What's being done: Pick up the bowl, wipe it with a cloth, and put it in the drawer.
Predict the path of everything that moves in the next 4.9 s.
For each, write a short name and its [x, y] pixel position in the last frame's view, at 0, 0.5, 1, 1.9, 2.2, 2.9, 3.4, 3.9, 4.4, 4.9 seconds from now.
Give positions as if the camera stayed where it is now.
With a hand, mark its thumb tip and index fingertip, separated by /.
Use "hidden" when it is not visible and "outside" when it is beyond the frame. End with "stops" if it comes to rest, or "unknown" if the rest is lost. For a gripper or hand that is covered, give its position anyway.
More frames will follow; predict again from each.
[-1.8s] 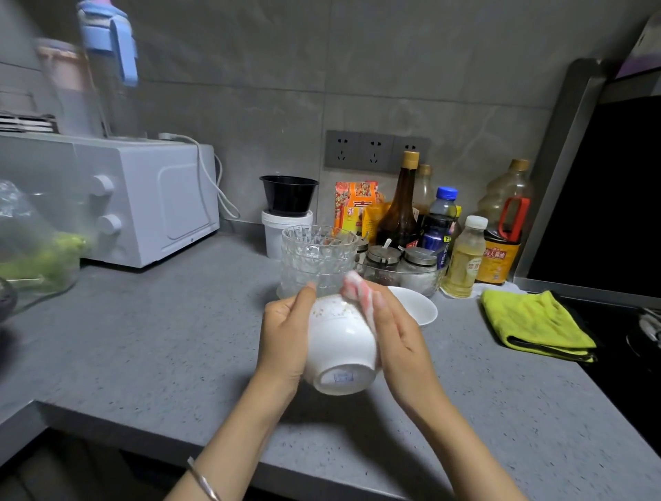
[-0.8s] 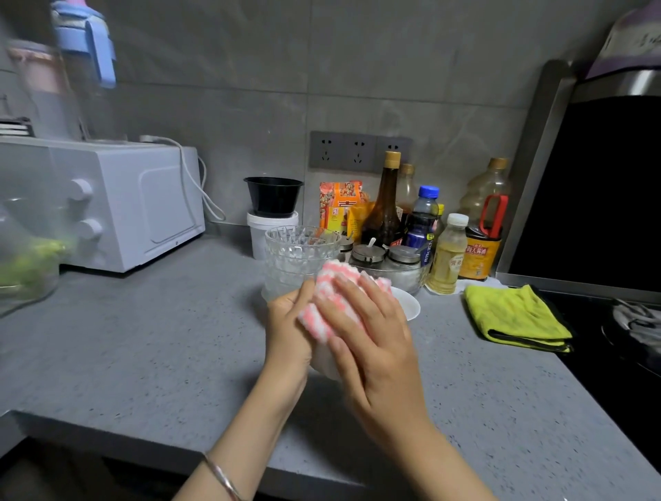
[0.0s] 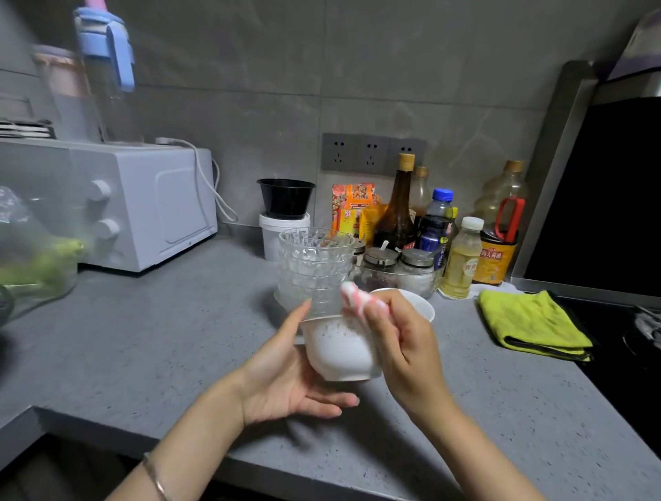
white ceramic bowl with floral rim: [341, 347] [320, 309] [337, 307] [357, 288] [346, 312] [350, 288] [357, 291] [360, 312] [366, 313] [376, 297]
pink and white striped cloth: [359, 302] [340, 330] [340, 347] [356, 324] [362, 333] [359, 315] [364, 311] [375, 323] [378, 317] [357, 325]
left hand: [315, 306]/[358, 354] [294, 292]/[308, 279] [307, 290]/[323, 280] [340, 300]/[338, 274] [333, 290]/[346, 282] [331, 287]/[341, 277] [338, 281]/[349, 272] [343, 290]/[356, 294] [345, 274]/[364, 275] [351, 263]/[369, 283]
right hand: [368, 299]/[353, 309] [337, 340]/[348, 323] [344, 366]/[341, 347] [357, 338]/[365, 345] [366, 354]/[360, 338] [361, 333]/[367, 332] [362, 337]/[371, 333] [392, 341]/[387, 335] [400, 345]/[380, 323] [351, 387]/[337, 319]

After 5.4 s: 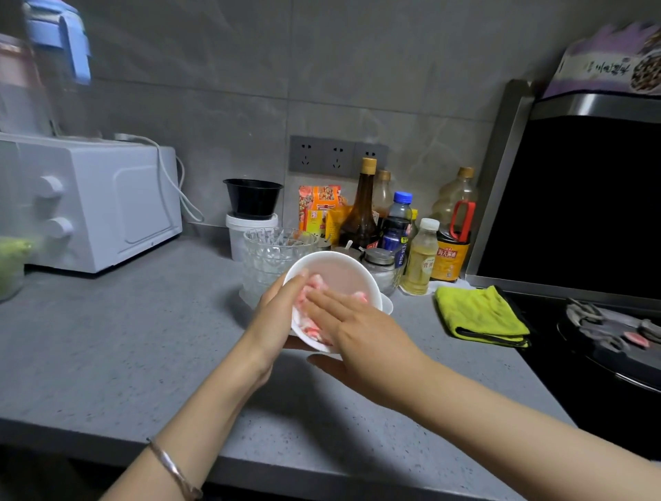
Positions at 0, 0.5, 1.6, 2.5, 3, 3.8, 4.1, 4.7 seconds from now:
white ceramic bowl with floral rim: [333, 294] [332, 299] [348, 364] [343, 345] [360, 327] [327, 293] [328, 301] [396, 348]
pink and white striped cloth: [314, 308] [315, 337] [352, 338] [378, 340] [428, 300] [352, 309] [364, 314] [471, 405]
left hand: [304, 275]/[320, 278] [305, 274]/[326, 290] [347, 309]/[357, 328] [322, 277]/[357, 306] [357, 275]/[373, 284] [290, 261]/[314, 284] [290, 260]/[309, 274] [365, 299]/[387, 315]
right hand: [317, 360]/[313, 308] [317, 374]/[313, 345] [381, 357]/[354, 354] [354, 387]/[359, 364] [394, 305]/[379, 297] [360, 331]/[338, 298] [383, 338]/[359, 307] [466, 429]/[455, 392]

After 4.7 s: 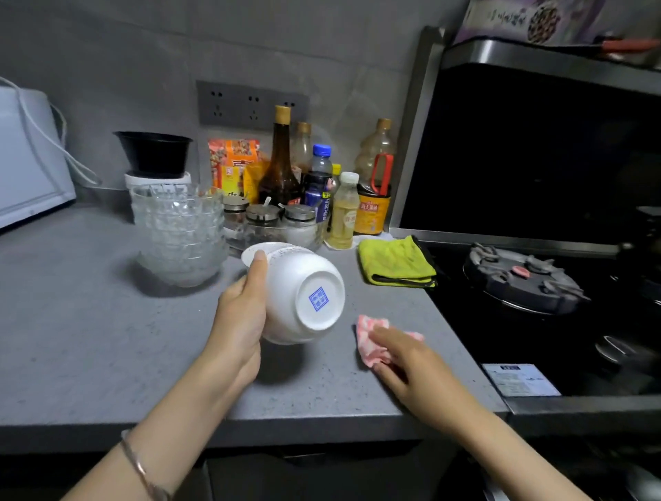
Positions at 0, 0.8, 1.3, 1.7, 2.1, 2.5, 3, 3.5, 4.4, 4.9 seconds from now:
white ceramic bowl with floral rim: [299, 295] [658, 488] outside outside outside outside outside outside hidden hidden
pink and white striped cloth: [376, 341] [405, 350] hidden hidden hidden hidden hidden hidden [399, 352] [381, 273]
left hand: [263, 249]/[287, 264] [623, 412]/[648, 439] outside/[571, 486] outside/[560, 487] outside outside/[556, 498] outside/[560, 485] outside/[615, 492] [371, 332]/[364, 327] [362, 258]/[362, 249]
right hand: [370, 363]/[363, 332] outside/[660, 473] outside [612, 485]/[612, 489] [588, 484]/[587, 483] [576, 491]/[574, 485] [570, 486]/[575, 491] outside [405, 338]/[411, 333] [398, 239]/[396, 250]

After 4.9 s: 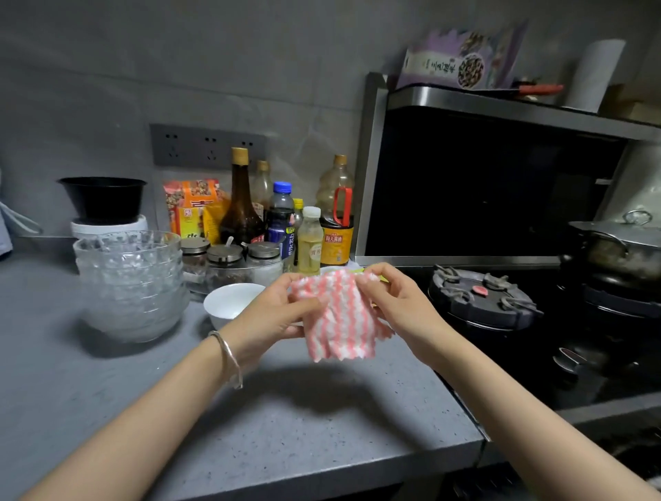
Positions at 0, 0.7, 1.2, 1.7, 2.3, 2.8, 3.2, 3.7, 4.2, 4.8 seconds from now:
white ceramic bowl with floral rim: [232, 305] [232, 305] [250, 305] [277, 305] [283, 331] [269, 337] [175, 347] [117, 361] [143, 337] [122, 321]
pink and white striped cloth: [340, 315] [310, 299] [326, 303] [352, 277] [298, 287] [296, 296] [185, 294] [117, 301] [195, 288] [129, 311]
left hand: [323, 297]/[323, 287] [270, 286]/[264, 273] [268, 313]/[256, 307] [258, 255]/[286, 287] [258, 250]/[286, 308] [247, 264]/[263, 306] [159, 261]/[173, 310] [106, 270]/[128, 304] [117, 273]/[128, 305] [96, 263]/[94, 304]
right hand: [356, 275]/[355, 286] [316, 287]/[308, 291] [329, 285]/[320, 291] [353, 248]/[333, 246] [292, 273]/[268, 263] [279, 270]/[292, 314] [176, 277]/[170, 289] [116, 296]/[103, 258] [185, 266]/[178, 310] [128, 321]/[124, 271]

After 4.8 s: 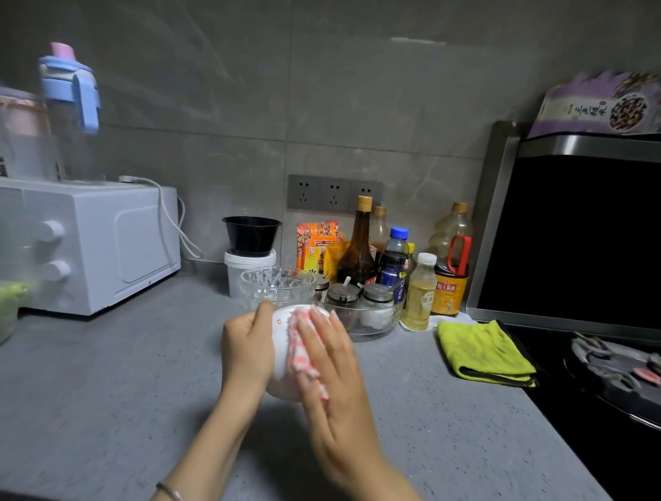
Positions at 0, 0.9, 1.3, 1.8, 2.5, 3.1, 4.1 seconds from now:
white ceramic bowl with floral rim: [288, 353] [314, 367] [296, 356] [310, 345] [304, 365] [313, 359] [311, 397]
pink and white striped cloth: [304, 349] [352, 331] [316, 354] [355, 367] [341, 332] [361, 346] [322, 359]
left hand: [268, 298]/[269, 335] [287, 296]/[296, 338] [280, 304]/[294, 338] [269, 301]/[290, 313] [277, 297]/[285, 339] [269, 310]/[280, 335] [295, 306]/[322, 341]
right hand: [305, 359]/[299, 312] [341, 304]/[337, 349] [318, 365]/[316, 312] [359, 320]/[320, 332] [338, 333]/[314, 306] [354, 315]/[333, 310] [321, 341]/[306, 303]

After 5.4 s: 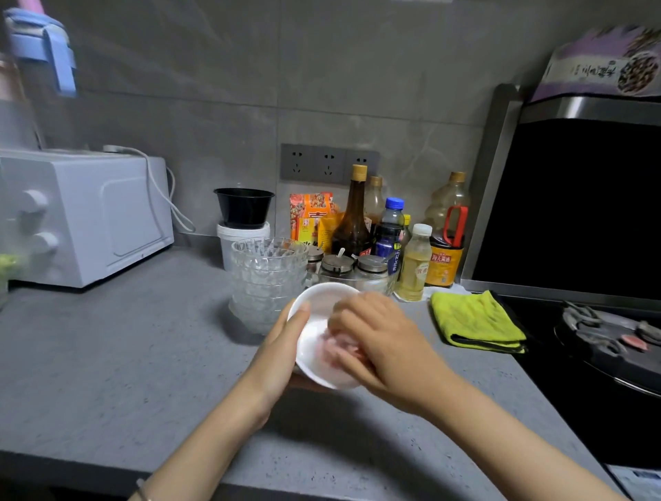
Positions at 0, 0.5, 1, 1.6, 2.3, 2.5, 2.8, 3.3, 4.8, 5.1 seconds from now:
white ceramic bowl with floral rim: [323, 334] [332, 318] [340, 300] [349, 303] [339, 307] [340, 314] [349, 299] [358, 296] [338, 324] [344, 349]
pink and white striped cloth: [342, 349] [336, 366] [340, 340] [335, 345] [339, 356] [362, 322] [335, 344] [340, 336] [365, 336] [377, 353]
left hand: [306, 303]/[326, 302] [300, 301]/[314, 288] [316, 294]/[320, 269] [326, 292]/[334, 271] [308, 285]/[329, 276] [328, 293]/[340, 279] [321, 294]/[332, 266] [337, 302]/[346, 267] [314, 293]/[332, 294] [343, 294]/[357, 301]
right hand: [328, 336]/[337, 331] [317, 398]/[314, 357] [323, 353]/[330, 351] [321, 349]/[319, 349] [330, 364]/[320, 357] [367, 353]/[360, 340] [328, 352]/[332, 354] [329, 343]/[333, 343] [377, 361]/[358, 335] [389, 347]/[344, 316]

